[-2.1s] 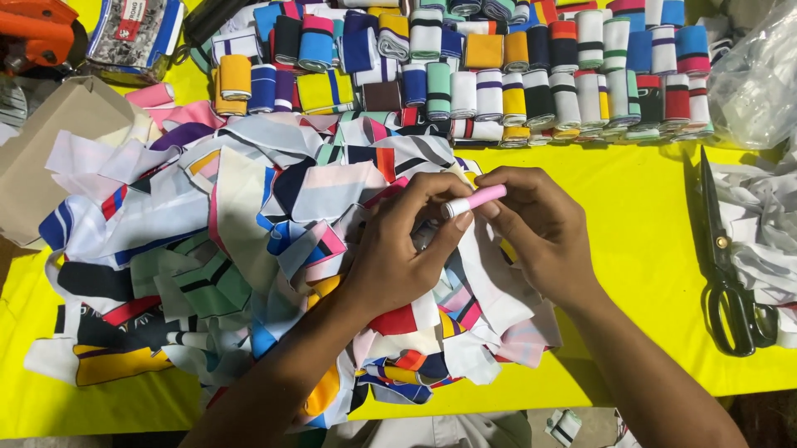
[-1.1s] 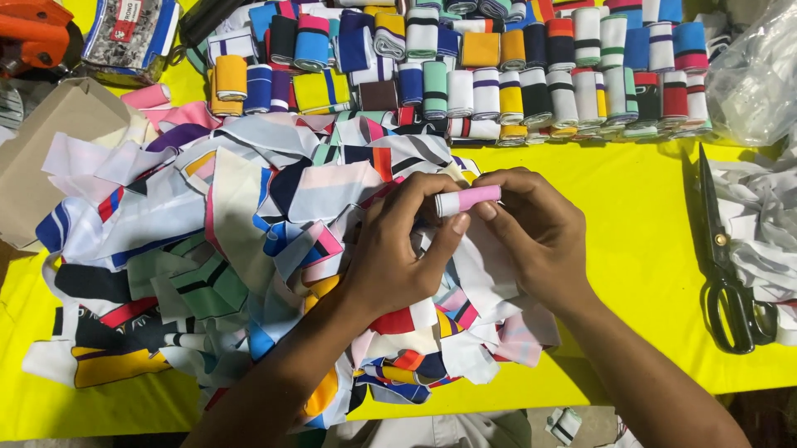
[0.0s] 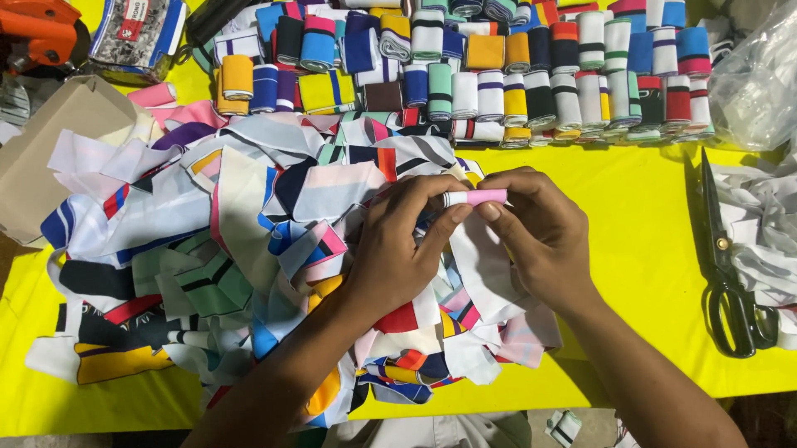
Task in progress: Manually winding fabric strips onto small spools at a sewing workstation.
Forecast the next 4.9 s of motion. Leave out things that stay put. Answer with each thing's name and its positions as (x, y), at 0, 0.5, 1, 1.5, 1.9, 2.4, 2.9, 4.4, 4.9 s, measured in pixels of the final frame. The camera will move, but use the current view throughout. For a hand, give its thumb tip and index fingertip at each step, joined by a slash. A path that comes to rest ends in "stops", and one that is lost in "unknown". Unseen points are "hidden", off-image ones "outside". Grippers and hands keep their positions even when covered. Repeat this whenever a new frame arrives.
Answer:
left hand: (460, 211)/(464, 189) (461, 208)/(464, 186) (436, 193)/(474, 180) (461, 216)/(456, 167) (461, 214)/(466, 184) (458, 206)/(468, 182) (474, 232)/(461, 160) (463, 228)/(469, 178) (463, 214)/(468, 189)
right hand: (487, 208)/(483, 185) (483, 209)/(482, 180) (491, 208)/(494, 185) (478, 218)/(481, 190) (484, 213)/(482, 187) (486, 210)/(486, 182) (485, 211)/(492, 172) (487, 210)/(489, 176) (483, 213)/(478, 186)

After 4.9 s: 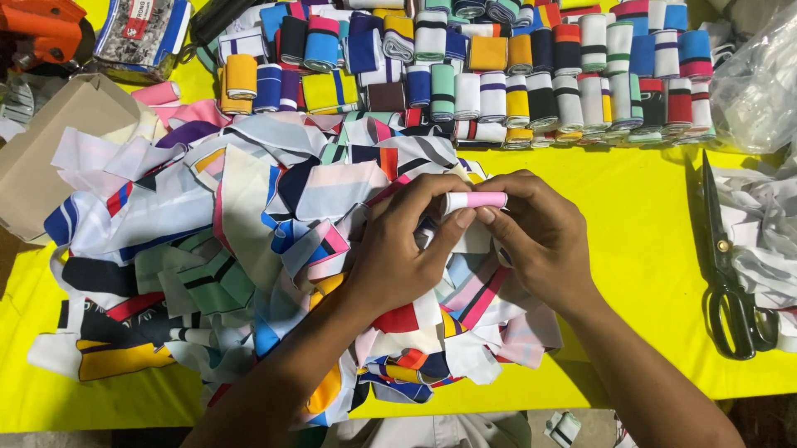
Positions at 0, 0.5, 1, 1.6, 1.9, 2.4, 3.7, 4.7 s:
pink and white fabric strip: (476, 200) (477, 198) (469, 197) (473, 196) (474, 197) (467, 197) (480, 195) (527, 44)
left hand: (466, 213)/(471, 188) (460, 207)/(467, 189) (462, 208)/(464, 178) (463, 209)/(464, 183) (466, 213)/(465, 183) (462, 213)/(463, 173) (471, 214)/(465, 196) (489, 158)/(498, 100)
right hand: (485, 212)/(480, 186) (490, 213)/(487, 183) (485, 215)/(482, 192) (487, 211)/(488, 180) (488, 210)/(485, 180) (489, 213)/(483, 198) (498, 205)/(515, 164) (541, 21)/(526, 17)

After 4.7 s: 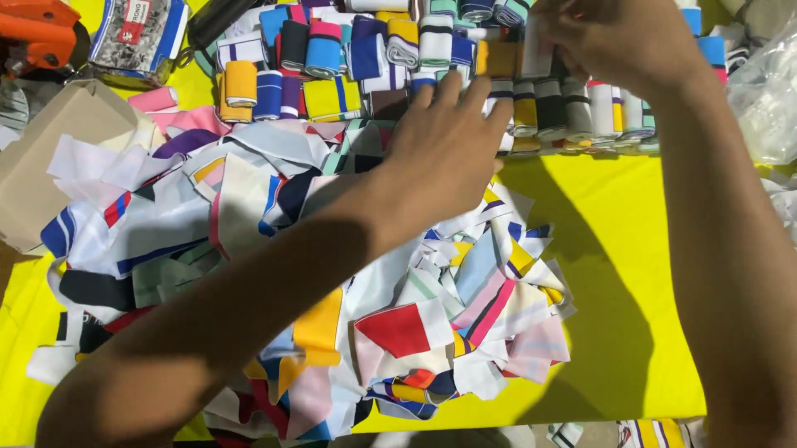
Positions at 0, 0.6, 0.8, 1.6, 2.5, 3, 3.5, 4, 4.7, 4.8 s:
white fabric strip with green stripes: hidden hidden hidden hidden hidden (448, 258) (501, 220) (548, 220) (574, 179) (635, 164)
left hand: (497, 162)/(507, 103) (546, 145)/(535, 75) (545, 142)/(534, 77) (531, 129)/(526, 73) (476, 148)/(479, 138) (448, 230)/(458, 199) (492, 263)/(471, 244) (469, 251)/(471, 227) (548, 176)/(560, 134) (537, 213)/(527, 107)
right hand: (551, 22)/(535, 17) (534, 38)/(528, 21) (537, 29)/(530, 26) (533, 42)/(529, 35) (519, 169)/(500, 190) (462, 274)/(449, 260) (557, 207)/(551, 205) (659, 204)/(624, 203) (561, 205)/(555, 181) (655, 220)/(647, 220)

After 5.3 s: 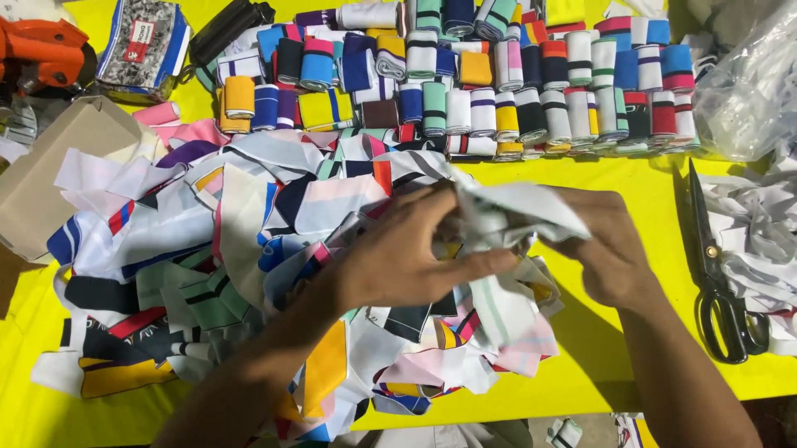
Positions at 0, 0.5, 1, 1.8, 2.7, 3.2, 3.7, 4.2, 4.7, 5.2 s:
white fabric strip with green stripes: (511, 236) (513, 245) (508, 267) (497, 249) (486, 249) (483, 244) (481, 240) stops
left hand: (504, 264)/(489, 221) (470, 219)/(458, 238) (490, 254)/(497, 218) (483, 252)/(489, 218) (472, 230)/(481, 220) (476, 226)/(479, 212) (474, 222)/(478, 207) (468, 216)/(476, 205) (480, 221)/(482, 204) (475, 220)/(476, 206)
right hand: (557, 233)/(527, 237) (559, 221)/(534, 208) (532, 248)/(509, 241) (514, 234)/(507, 213) (512, 234)/(493, 218) (505, 230)/(497, 206) (497, 229)/(491, 206) (495, 225)/(491, 201) (499, 223)/(488, 212) (495, 224)/(487, 209)

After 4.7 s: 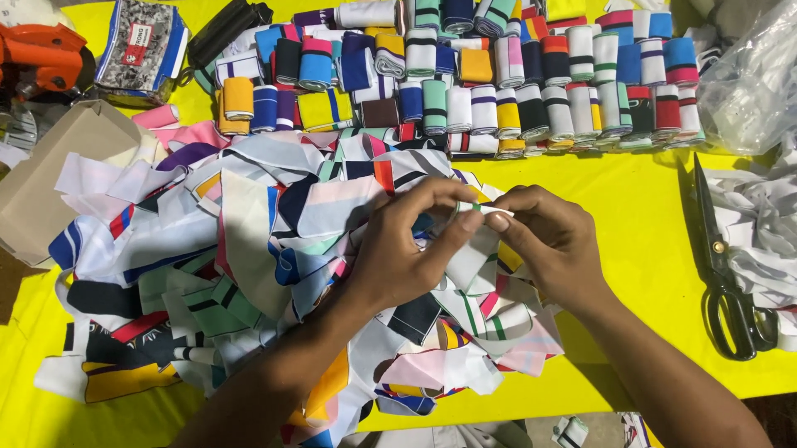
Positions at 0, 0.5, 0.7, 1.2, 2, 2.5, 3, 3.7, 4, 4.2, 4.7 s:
left hand: (477, 218)/(480, 201) (472, 216)/(474, 203) (469, 213)/(471, 202) (468, 214)/(473, 204) (443, 209)/(474, 215) (463, 217)/(472, 203) (466, 217)/(475, 200) (464, 219)/(475, 194) (464, 217)/(472, 199) (464, 212)/(471, 193) (455, 217)/(470, 208)
right hand: (498, 220)/(486, 209) (494, 221)/(486, 206) (495, 224)/(487, 205) (495, 220)/(483, 198) (501, 223)/(491, 206) (499, 224)/(496, 186) (498, 218)/(490, 196) (494, 223)/(485, 203) (494, 222)/(492, 189) (492, 221)/(486, 196) (496, 224)/(490, 207)

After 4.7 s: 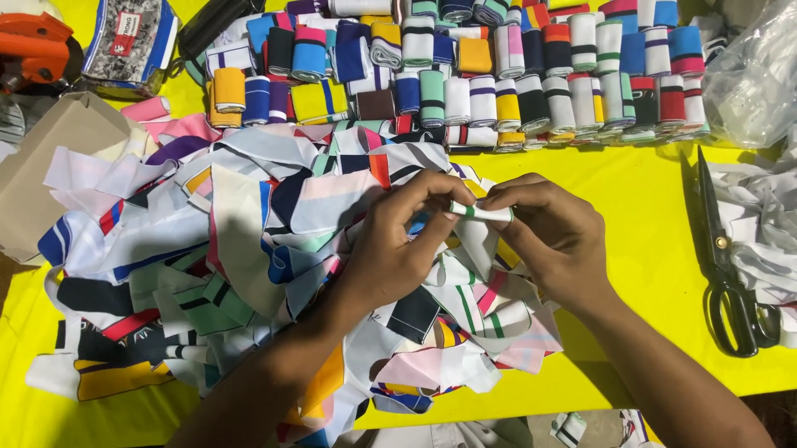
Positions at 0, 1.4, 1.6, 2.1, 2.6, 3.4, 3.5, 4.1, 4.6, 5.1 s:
white fabric strip with green stripes: (478, 227) (483, 229) (485, 228) (483, 220) (482, 214) (483, 221) (479, 216) (470, 205) (473, 205) (479, 219)
left hand: (455, 212)/(471, 203) (441, 201)/(468, 200) (469, 221)/(474, 201) (472, 216)/(479, 197) (467, 213)/(472, 197) (459, 214)/(463, 198) (458, 213)/(462, 195) (465, 195)/(464, 182) (470, 213)/(469, 192) (448, 211)/(475, 204)
right hand: (497, 219)/(491, 202) (504, 219)/(497, 203) (537, 218)/(496, 201) (499, 213)/(493, 198) (494, 217)/(487, 194) (520, 216)/(493, 199) (516, 210)/(497, 186) (482, 229)/(475, 170) (492, 215)/(489, 194) (504, 209)/(497, 196)

